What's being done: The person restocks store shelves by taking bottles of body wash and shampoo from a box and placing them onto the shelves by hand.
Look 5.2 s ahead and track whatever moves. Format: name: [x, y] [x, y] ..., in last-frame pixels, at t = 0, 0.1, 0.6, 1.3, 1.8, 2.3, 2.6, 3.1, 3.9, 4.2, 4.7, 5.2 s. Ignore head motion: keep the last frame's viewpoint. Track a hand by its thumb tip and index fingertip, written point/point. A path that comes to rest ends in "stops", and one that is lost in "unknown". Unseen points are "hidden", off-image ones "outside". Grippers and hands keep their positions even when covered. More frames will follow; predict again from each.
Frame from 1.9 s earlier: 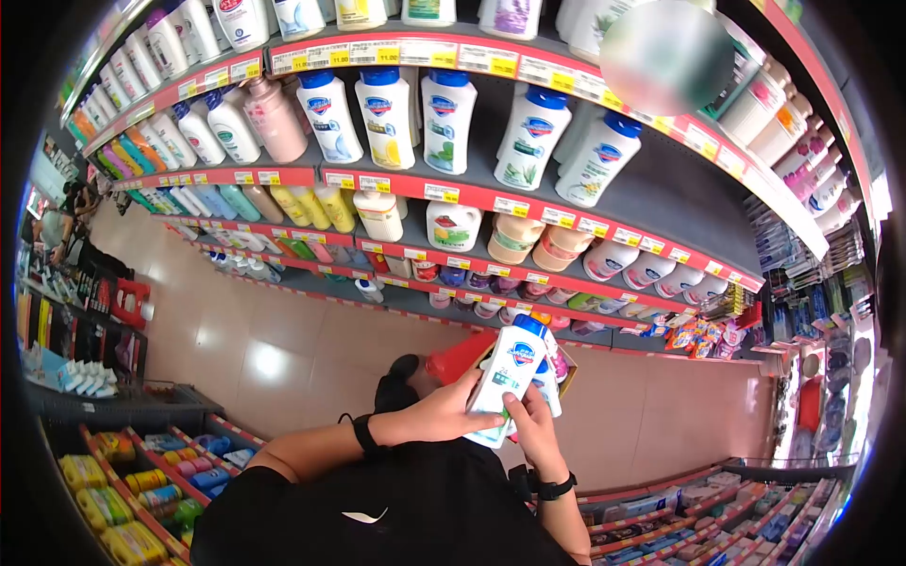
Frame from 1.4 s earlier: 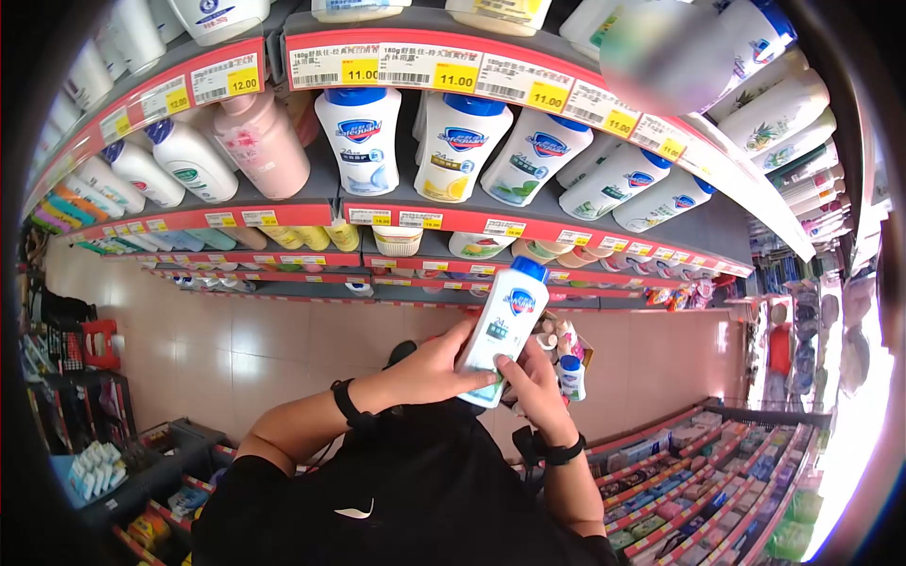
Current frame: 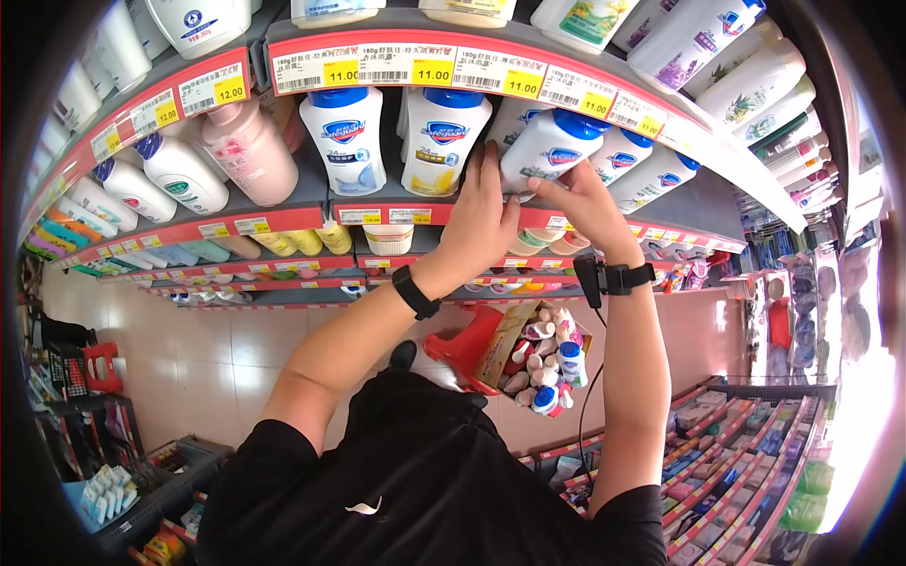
white Safeguard bottle with blue cap and aloe label: [546, 399] [546, 399] [546, 399] [546, 399] [546, 399] [546, 397] [556, 404] [613, 406] [501, 334] [507, 335] [588, 398] [604, 417]
left hand: [515, 203]/[490, 144] [513, 198]/[490, 142] [516, 191]/[493, 138] [487, 277]/[499, 237] [334, 389]/[335, 390] [381, 347]/[383, 346] [369, 364]/[371, 362] [448, 342]/[448, 340] [459, 396]/[471, 349] [472, 400]/[474, 355] [559, 461]/[549, 409] [577, 479]/[569, 429]
right hand: [532, 183]/[536, 151] [530, 175]/[536, 148] [511, 183]/[526, 152] [550, 262]/[558, 235] [574, 412]/[572, 407] [536, 409]/[560, 390] [543, 409]/[565, 395] [609, 414]/[621, 396] [529, 333]/[512, 307] [523, 351]/[508, 317] [596, 423]/[584, 381] [610, 441]/[601, 400]

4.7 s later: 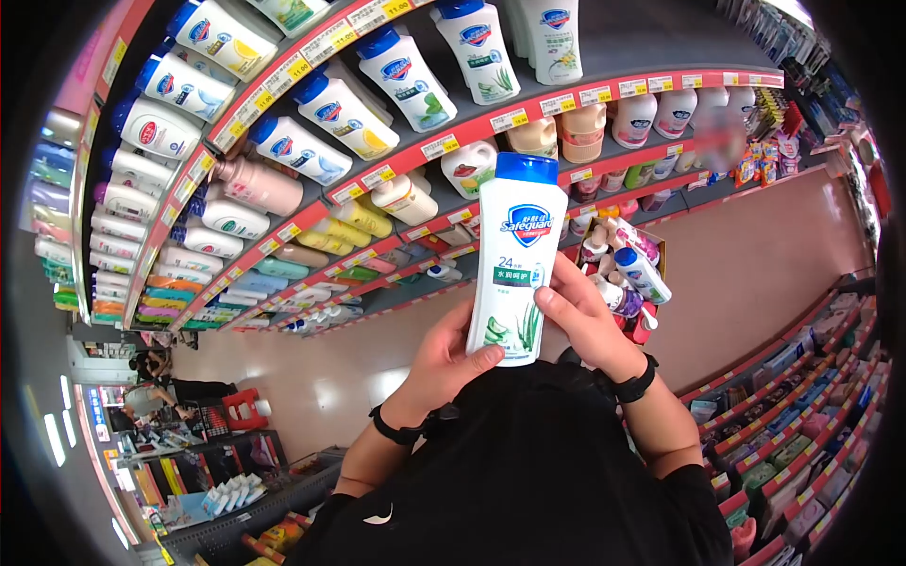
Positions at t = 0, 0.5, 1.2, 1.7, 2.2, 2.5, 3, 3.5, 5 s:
white Safeguard bottle with blue cap and aloe label: [517, 263] [560, 289] [539, 283] [540, 285] [532, 289] [532, 293] [549, 289] [534, 172] [485, 36]
left hand: [504, 351]/[499, 293] [544, 380]/[531, 315] [524, 366]/[517, 316] [521, 364]/[514, 317] [518, 365]/[515, 322] [519, 367]/[519, 327] [535, 360]/[527, 318] [524, 207]/[502, 150] [488, 78]/[456, 67]
right hand: [538, 293]/[520, 249] [578, 322]/[557, 270] [562, 308]/[537, 269] [557, 311]/[535, 274] [553, 313]/[532, 274] [551, 317]/[532, 281] [553, 345]/[543, 288] [547, 197]/[540, 163] [495, 61]/[493, 45]

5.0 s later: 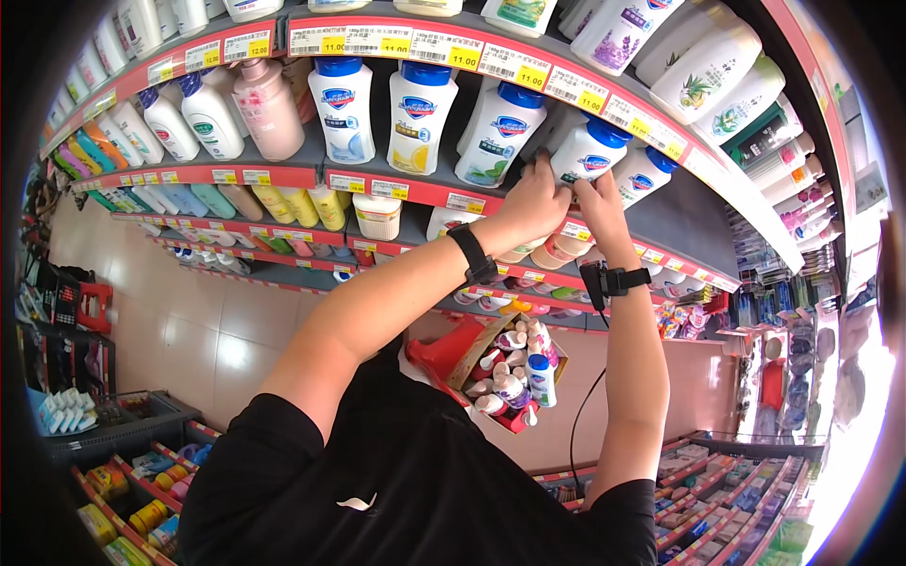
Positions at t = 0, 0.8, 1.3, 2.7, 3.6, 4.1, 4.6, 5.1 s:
white Safeguard bottle with blue cap and mint leaf label: [541, 379] [541, 379] [541, 379] [536, 368] [566, 379] [548, 372] [548, 369] [537, 386]
left hand: [564, 189]/[537, 151] [557, 191]/[535, 134] [553, 185]/[537, 133] [446, 376]/[452, 366] [542, 407]/[541, 384] [526, 427]/[526, 384] [524, 426]/[526, 384] [525, 447]/[522, 409]
right hand: [577, 179]/[580, 159] [561, 185]/[561, 163] [557, 186]/[566, 166] [537, 383]/[551, 369] [584, 379]/[577, 365] [570, 382]/[559, 359] [570, 379]/[559, 354] [553, 392]/[544, 367]

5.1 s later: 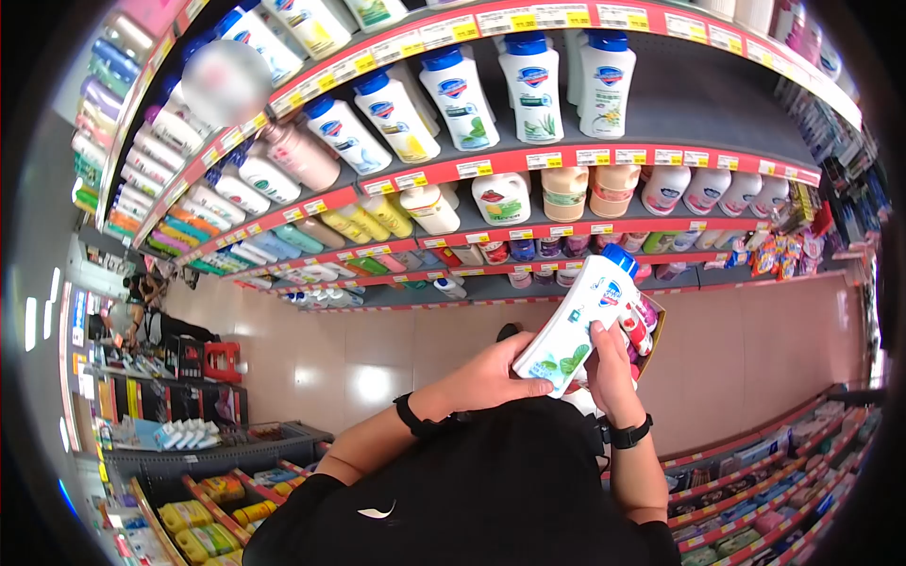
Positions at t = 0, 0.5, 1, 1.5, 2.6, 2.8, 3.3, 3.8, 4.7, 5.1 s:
white Safeguard bottle with blue cap and mint leaf label: [578, 323] [546, 316] [486, 256] [451, 175] [438, 93] [439, 90] [447, 90] [452, 96] [452, 95] [462, 102]
left hand: [552, 386]/[556, 347] [528, 379]/[532, 347] [475, 320]/[481, 298] [457, 231]/[456, 189] [464, 144]/[431, 101] [461, 136]/[435, 96] [465, 127]/[447, 93] [473, 114]/[463, 93] [478, 124]/[445, 90] [474, 263]/[483, 247]
right hand: [593, 325]/[587, 302] [574, 319]/[568, 304] [514, 274]/[523, 257] [463, 221]/[480, 196] [452, 134]/[470, 111] [454, 129]/[471, 107] [456, 120]/[474, 97] [452, 114]/[477, 96] [449, 126]/[484, 104] [555, 271]/[565, 262]

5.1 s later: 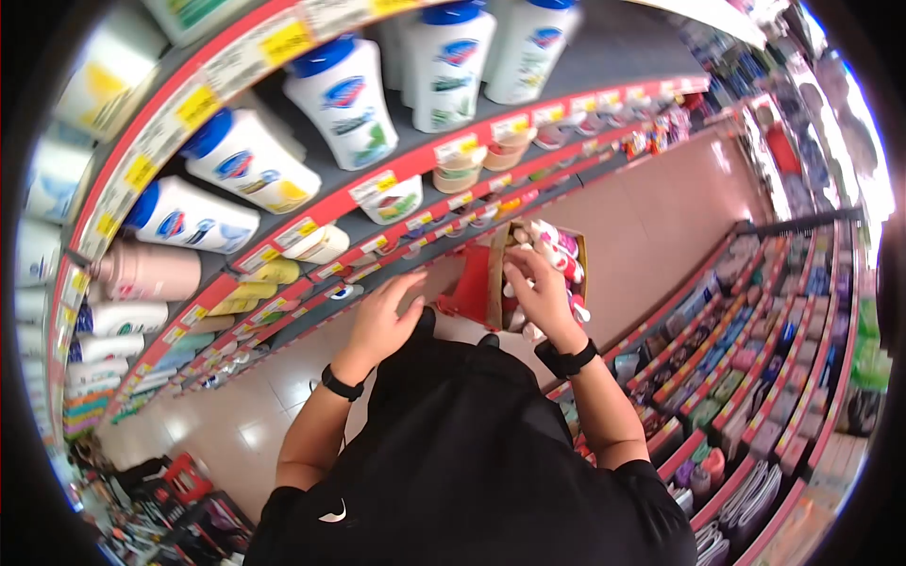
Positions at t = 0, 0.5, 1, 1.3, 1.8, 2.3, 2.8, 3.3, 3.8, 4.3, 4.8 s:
white Lux bottle with purple flowers: hidden [546, 302] [546, 302] [546, 302] [546, 302] [546, 302] [546, 302] [546, 300] [579, 298] [687, 261] [721, 239]
left hand: [421, 300]/[422, 277] [394, 389]/[396, 389] [411, 414]/[412, 403] [404, 405]/[406, 398] [415, 396]/[415, 396] [514, 370]/[508, 370] [514, 333]/[495, 329] [550, 304]/[524, 298] [587, 297]/[562, 282] [703, 243]/[684, 234] [753, 255]/[733, 238]
right hand: [508, 268]/[510, 252] [555, 365]/[554, 352] [556, 378]/[557, 363] [545, 386]/[547, 371] [563, 371]/[561, 358] [643, 329]/[637, 315] [661, 327]/[654, 314] [665, 311]/[657, 298] [660, 291]/[648, 276] [711, 284]/[693, 269] [741, 262]/[726, 246]

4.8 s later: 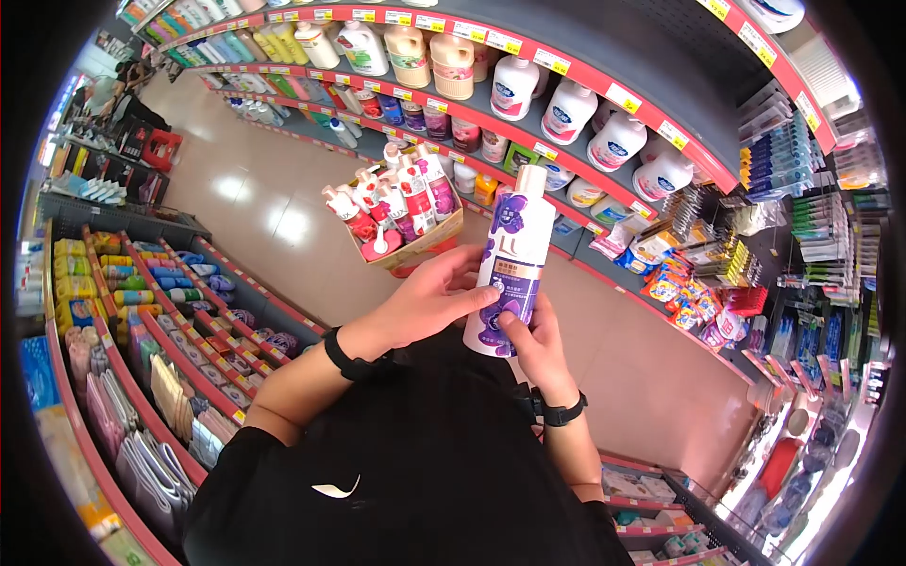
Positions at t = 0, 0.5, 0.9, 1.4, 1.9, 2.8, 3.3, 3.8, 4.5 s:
white Lux bottle with purple flowers: [511, 266] [520, 253] [519, 216] [502, 200] [501, 199] [506, 196] [500, 193] stops
left hand: [497, 290]/[504, 250] [503, 278]/[509, 239] [485, 230]/[498, 200] [460, 207]/[476, 181] [462, 205]/[478, 178] [449, 217]/[468, 188] [447, 208]/[464, 185] [442, 202]/[459, 178] [434, 199]/[453, 176]
right hand: [499, 314]/[505, 276] [513, 300]/[514, 262] [499, 262]/[508, 223] [477, 241]/[490, 206] [476, 240]/[489, 204] [483, 237]/[497, 203] [477, 230]/[489, 198] stops

